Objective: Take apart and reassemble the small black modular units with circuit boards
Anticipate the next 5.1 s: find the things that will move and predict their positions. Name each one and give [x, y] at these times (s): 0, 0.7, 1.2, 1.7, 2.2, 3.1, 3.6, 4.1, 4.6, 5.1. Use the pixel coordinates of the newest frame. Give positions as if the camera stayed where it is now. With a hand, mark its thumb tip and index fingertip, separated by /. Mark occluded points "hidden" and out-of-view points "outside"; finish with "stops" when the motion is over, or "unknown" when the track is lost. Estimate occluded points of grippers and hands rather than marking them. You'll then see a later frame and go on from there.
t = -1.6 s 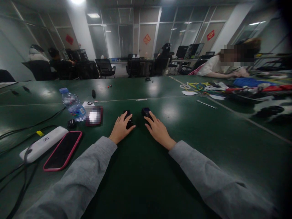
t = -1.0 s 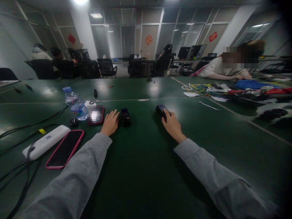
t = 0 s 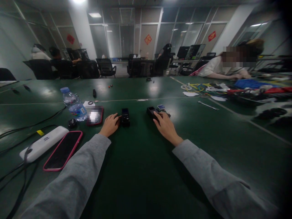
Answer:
black plastic module casing: [152, 113] [152, 113] [150, 113] stops
black plastic module casing: [125, 117] [131, 117] [132, 117] [132, 117] [132, 117] [118, 119] [118, 119] [124, 118] stops
left hand: [119, 121]/[121, 117] [125, 124]/[126, 119] [125, 124]/[127, 120] [125, 124]/[127, 117] [119, 119]/[121, 116] [108, 114]/[111, 111] [115, 116]/[116, 112] [121, 114]/[124, 113] [120, 112]/[124, 109] [116, 118]/[119, 114]
right hand: [155, 119]/[155, 112] [157, 119]/[154, 114] [153, 122]/[151, 114] [152, 123]/[149, 114] [138, 123]/[138, 115] [116, 128]/[116, 117] [129, 125]/[127, 117] [135, 129]/[134, 118] [137, 125]/[138, 112] [149, 118]/[149, 113]

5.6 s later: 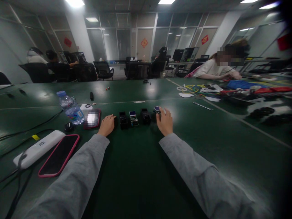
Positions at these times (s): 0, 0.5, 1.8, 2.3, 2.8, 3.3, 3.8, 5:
left hand: [114, 120]/[116, 117] [114, 120]/[116, 117] [129, 127]/[128, 115] [127, 125]/[127, 115] [127, 124]/[127, 115] [126, 123]/[126, 114] [126, 123]/[126, 115] [116, 115]/[118, 111]
right hand: [158, 114]/[159, 108] [158, 117]/[159, 112] [133, 130]/[131, 120] [144, 121]/[144, 115] [144, 121]/[144, 116] [140, 125]/[136, 119] [139, 125]/[135, 120] [157, 115]/[157, 110]

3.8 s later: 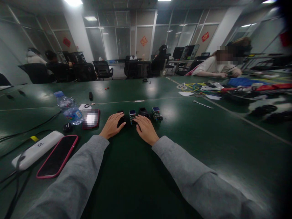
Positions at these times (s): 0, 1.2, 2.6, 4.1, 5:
green circuit board with screen: [157, 114] [156, 113] [156, 113] [156, 113] [229, 127]
left hand: [125, 123]/[125, 115] [114, 115]/[117, 111] [112, 122]/[115, 117] stops
right hand: [138, 125]/[134, 120] [156, 114]/[156, 109] [154, 114]/[158, 109] [155, 115]/[158, 109] [222, 130]/[228, 123]

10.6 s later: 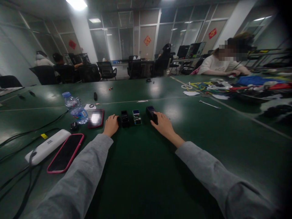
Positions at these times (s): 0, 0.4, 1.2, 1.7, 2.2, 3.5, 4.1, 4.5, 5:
right hand: [152, 120]/[154, 113] [149, 122]/[150, 111] [140, 131]/[137, 120] [140, 131]/[138, 119] [140, 131]/[138, 120] [141, 129]/[140, 121] [142, 127]/[141, 120] stops

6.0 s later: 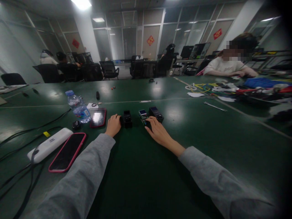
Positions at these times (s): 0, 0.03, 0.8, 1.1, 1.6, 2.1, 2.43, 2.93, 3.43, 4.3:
green circuit board with screen: [144, 117] [144, 117] [144, 117] [144, 117] [145, 118] [145, 118] [145, 118] [147, 120] [147, 120] [164, 124]
right hand: [147, 127]/[146, 120] [147, 127]/[146, 120] [146, 128]/[145, 118] [146, 128]/[145, 119] [147, 128]/[146, 122] [147, 128]/[146, 121] [147, 128]/[146, 121] [147, 126]/[150, 123] [149, 126]/[148, 118] [167, 129]/[167, 120]

